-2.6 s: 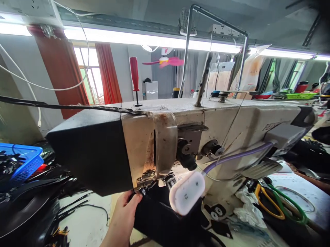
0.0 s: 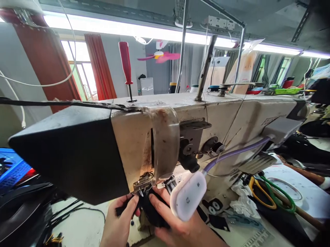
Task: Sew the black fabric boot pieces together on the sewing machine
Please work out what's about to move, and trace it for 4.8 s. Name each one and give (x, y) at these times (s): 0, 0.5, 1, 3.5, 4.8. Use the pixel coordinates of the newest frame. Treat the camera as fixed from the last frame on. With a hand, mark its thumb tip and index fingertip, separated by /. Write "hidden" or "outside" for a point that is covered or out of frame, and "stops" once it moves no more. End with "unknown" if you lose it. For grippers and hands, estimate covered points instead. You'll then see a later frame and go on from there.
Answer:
black fabric boot upper with leather toe: (151, 207) (145, 206) (135, 200) outside outside
left hand: (138, 194)/(137, 200) (131, 192)/(130, 195) unknown
right hand: (156, 221)/(150, 202) (158, 209)/(149, 192) (161, 196)/(152, 187) outside outside

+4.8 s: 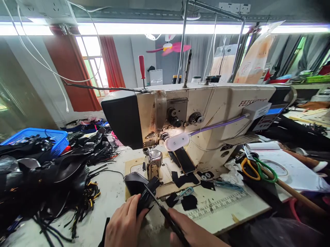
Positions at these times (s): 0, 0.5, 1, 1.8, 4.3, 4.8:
black fabric boot upper with leather toe: (135, 198) (140, 200) (133, 208) (135, 202) hidden hidden
large black-handled scissors: (168, 216) (179, 226) (192, 194) stops
left hand: (141, 208)/(138, 195) (148, 214)/(150, 201) (132, 223)/(146, 206) (126, 227)/(132, 228) unknown
right hand: (166, 236)/(164, 227) (179, 246)/outside (178, 209)/(172, 194) (123, 218)/(131, 234) (211, 171)/(213, 170) (198, 172)/(200, 173)

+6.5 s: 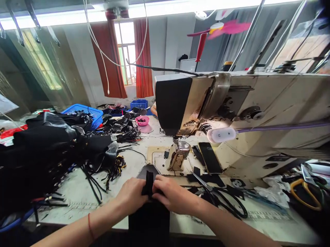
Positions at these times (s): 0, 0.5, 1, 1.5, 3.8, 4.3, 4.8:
black fabric boot upper with leather toe: (150, 209) (158, 209) (159, 206) (161, 204) (182, 157) (186, 157) (192, 160)
small black fabric tab: (150, 183) (152, 180) (155, 178) (157, 177) hidden hidden hidden
left hand: (151, 200)/(150, 197) (151, 191)/(152, 195) (155, 189)/(155, 194) (159, 187)/(154, 194) (179, 143)/(178, 147) stops
right hand: (156, 197)/(156, 197) (158, 191)/(158, 183) (161, 187)/(162, 186) (162, 186)/(162, 186) unknown

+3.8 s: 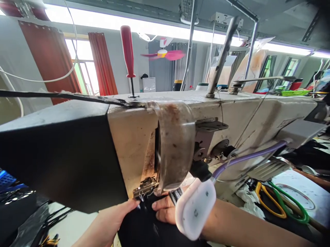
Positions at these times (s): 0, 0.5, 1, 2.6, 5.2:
black fabric boot upper with leather toe: (147, 226) (153, 226) (163, 227) (144, 223) (110, 225)
left hand: (140, 198)/(141, 202) (142, 198)/(142, 198) (142, 197)/(142, 198) (137, 199)/(133, 218) unknown

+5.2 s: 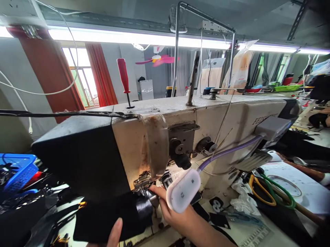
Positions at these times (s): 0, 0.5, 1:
black fabric boot upper with leather toe: (116, 218) (124, 213) outside
right hand: (161, 201)/(150, 188) (158, 214)/(155, 210) outside

